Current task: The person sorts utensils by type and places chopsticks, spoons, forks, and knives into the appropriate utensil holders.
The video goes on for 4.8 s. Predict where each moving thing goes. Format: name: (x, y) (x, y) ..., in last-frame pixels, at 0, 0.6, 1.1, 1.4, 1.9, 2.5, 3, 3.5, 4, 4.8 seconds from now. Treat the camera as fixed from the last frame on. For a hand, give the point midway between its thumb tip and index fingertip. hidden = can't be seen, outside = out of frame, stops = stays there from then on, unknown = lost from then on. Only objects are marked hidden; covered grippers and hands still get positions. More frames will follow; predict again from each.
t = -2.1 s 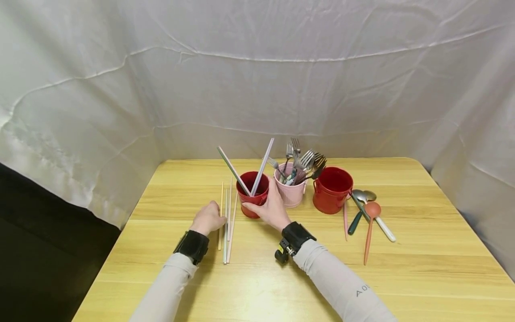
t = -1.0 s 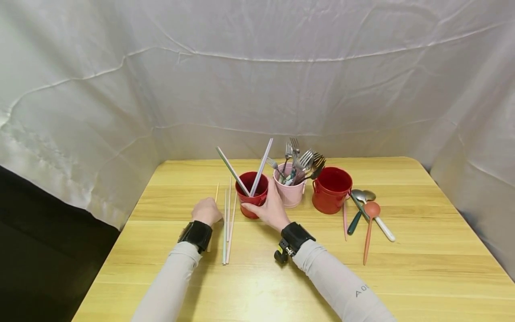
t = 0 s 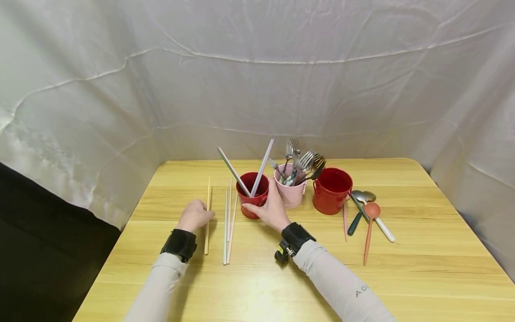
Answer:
yellow chopstick: (208, 216) (206, 201) (208, 183) (209, 174) (214, 155) (230, 157) (245, 163) (269, 170) stops
left hand: (211, 215) (208, 198) (210, 184) (211, 177) (219, 161) (235, 161) (247, 169) (236, 175) (227, 186) (226, 215)

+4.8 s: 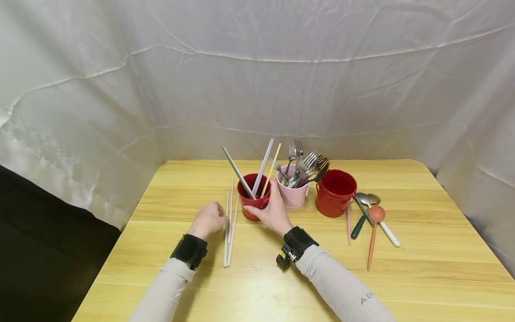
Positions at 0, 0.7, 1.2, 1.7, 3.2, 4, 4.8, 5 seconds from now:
pale green chopstick: (226, 229) (224, 229) (215, 224) (211, 226) (210, 183) (224, 154) (255, 167) (246, 173)
left hand: (227, 216) (226, 223) (218, 224) (216, 224) (212, 181) (225, 156) (252, 164) (251, 168)

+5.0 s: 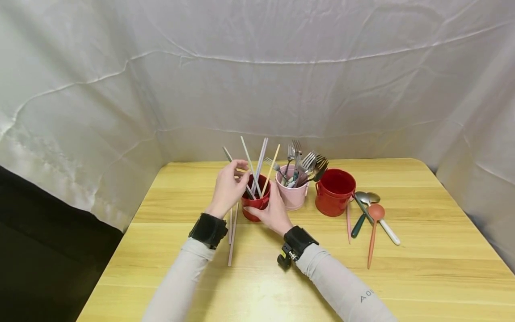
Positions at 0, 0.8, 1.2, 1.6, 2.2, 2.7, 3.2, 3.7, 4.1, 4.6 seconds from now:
pink chopstick: (231, 214) (231, 214) (231, 214) (231, 214) (231, 213) (227, 213) (217, 217) (213, 221) (213, 206) (213, 189)
left hand: (250, 168) (229, 180) (227, 188) (232, 197) (233, 207) (229, 213) (219, 220) (219, 221) (216, 208) (215, 193)

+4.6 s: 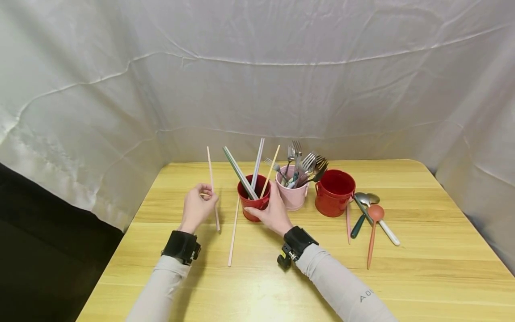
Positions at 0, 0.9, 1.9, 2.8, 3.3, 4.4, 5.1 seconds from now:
pink chopstick: (213, 189) (223, 149) (248, 170) (244, 173) stops
pink chopstick: (234, 231) (234, 231) (234, 231) (234, 231) (234, 231) (221, 227) (216, 226)
left hand: (216, 193) (230, 160) (247, 172) (225, 193) (234, 216) (225, 226) (221, 222)

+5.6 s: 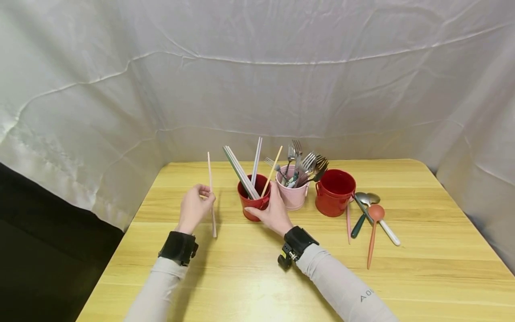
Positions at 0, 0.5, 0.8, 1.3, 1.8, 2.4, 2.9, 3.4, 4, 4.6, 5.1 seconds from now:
pink chopstick: (212, 195) (206, 159) (214, 146) (239, 148) (254, 159) (236, 165) stops
red metal bucket: (254, 198) (254, 198) (254, 198) (254, 198) (254, 198) (252, 198) (242, 197) stops
left hand: (213, 194) (211, 164) (220, 152) (242, 152) (252, 159) (232, 174) (221, 188) (237, 197) (284, 207) (326, 196) (342, 191)

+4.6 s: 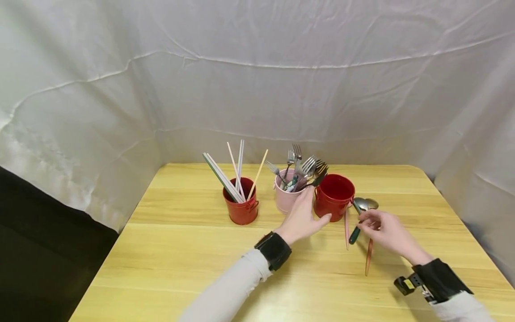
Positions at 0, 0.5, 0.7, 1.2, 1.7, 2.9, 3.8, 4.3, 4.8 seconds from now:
red metal bucket: (334, 198) (336, 197) (337, 197) (334, 206) (325, 216) stops
orange spoon: (371, 243) (371, 243) (371, 243) (371, 239) (374, 241) (366, 194) (324, 204) stops
left hand: (325, 201) (341, 195) (343, 193) (340, 201) (328, 210) stops
right hand: (360, 224) (381, 226) (380, 226) (374, 236) (374, 238) (361, 191) (343, 194) (368, 206) (378, 219)

